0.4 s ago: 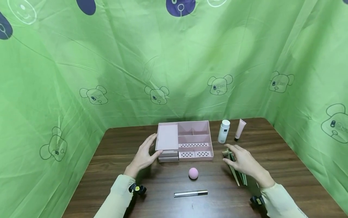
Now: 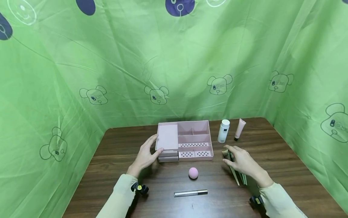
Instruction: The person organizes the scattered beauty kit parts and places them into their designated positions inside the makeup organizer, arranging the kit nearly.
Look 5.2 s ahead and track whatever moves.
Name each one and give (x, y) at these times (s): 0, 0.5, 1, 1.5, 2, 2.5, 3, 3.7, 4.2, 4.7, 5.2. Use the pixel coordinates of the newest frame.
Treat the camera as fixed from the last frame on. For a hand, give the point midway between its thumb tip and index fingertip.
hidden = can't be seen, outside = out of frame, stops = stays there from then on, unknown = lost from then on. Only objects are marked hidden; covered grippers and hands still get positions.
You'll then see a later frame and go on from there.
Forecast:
cream-handled makeup brush: (232, 169) (232, 169) (232, 169) (232, 169) (231, 170) (232, 170) (231, 164) (228, 155) (223, 150) (215, 145) (205, 139)
right hand: (224, 154) (224, 157) (224, 159) (227, 162) (227, 163) (227, 162) (227, 158) (225, 151) (220, 146) (212, 141) (202, 135)

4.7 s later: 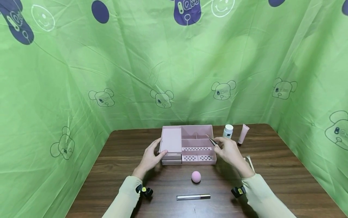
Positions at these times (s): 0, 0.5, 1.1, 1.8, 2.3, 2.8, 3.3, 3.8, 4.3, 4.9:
cream-handled makeup brush: (219, 148) (209, 141) (200, 138) (193, 133) (186, 132) (182, 132) (177, 132) (172, 133) (170, 133) (166, 140)
right hand: (215, 144) (206, 138) (198, 134) (190, 130) (183, 129) (179, 128) (173, 128) (169, 129) stops

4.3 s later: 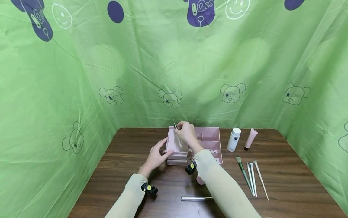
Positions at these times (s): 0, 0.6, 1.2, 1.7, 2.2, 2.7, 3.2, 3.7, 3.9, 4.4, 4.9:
cream-handled makeup brush: (177, 133) (173, 140) stops
right hand: (175, 128) (175, 128) (177, 128) (183, 130) (189, 131) (193, 135) (200, 137) (209, 141) (211, 142) (220, 143) (226, 145)

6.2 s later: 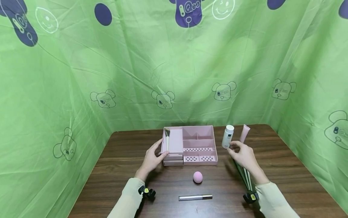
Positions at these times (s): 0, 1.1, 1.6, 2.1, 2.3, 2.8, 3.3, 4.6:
right hand: (230, 147) (234, 154) (237, 156) (237, 158) (236, 158) (236, 159) (236, 161) (234, 164)

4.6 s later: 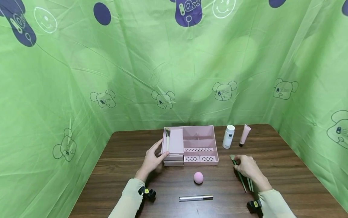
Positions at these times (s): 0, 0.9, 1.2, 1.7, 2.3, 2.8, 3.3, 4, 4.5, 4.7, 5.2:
dark green makeup brush: (239, 173) (239, 172) (238, 170) (235, 166) (229, 161) (225, 158) (217, 154) (211, 150) (206, 149) (204, 148) (199, 146)
right hand: (235, 165) (236, 163) (234, 161) (232, 158) (225, 152) (220, 148) (213, 145) (207, 142) (202, 140) (200, 139) (194, 137)

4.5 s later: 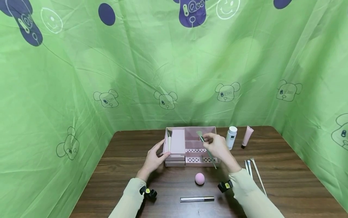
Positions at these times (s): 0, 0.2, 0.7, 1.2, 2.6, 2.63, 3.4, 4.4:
dark green makeup brush: (208, 150) (206, 149) (201, 147) (194, 144) (184, 142) (184, 142) (181, 140) (178, 140)
right hand: (204, 141) (202, 140) (196, 137) (190, 135) (179, 133) (179, 133) (176, 132) (175, 132)

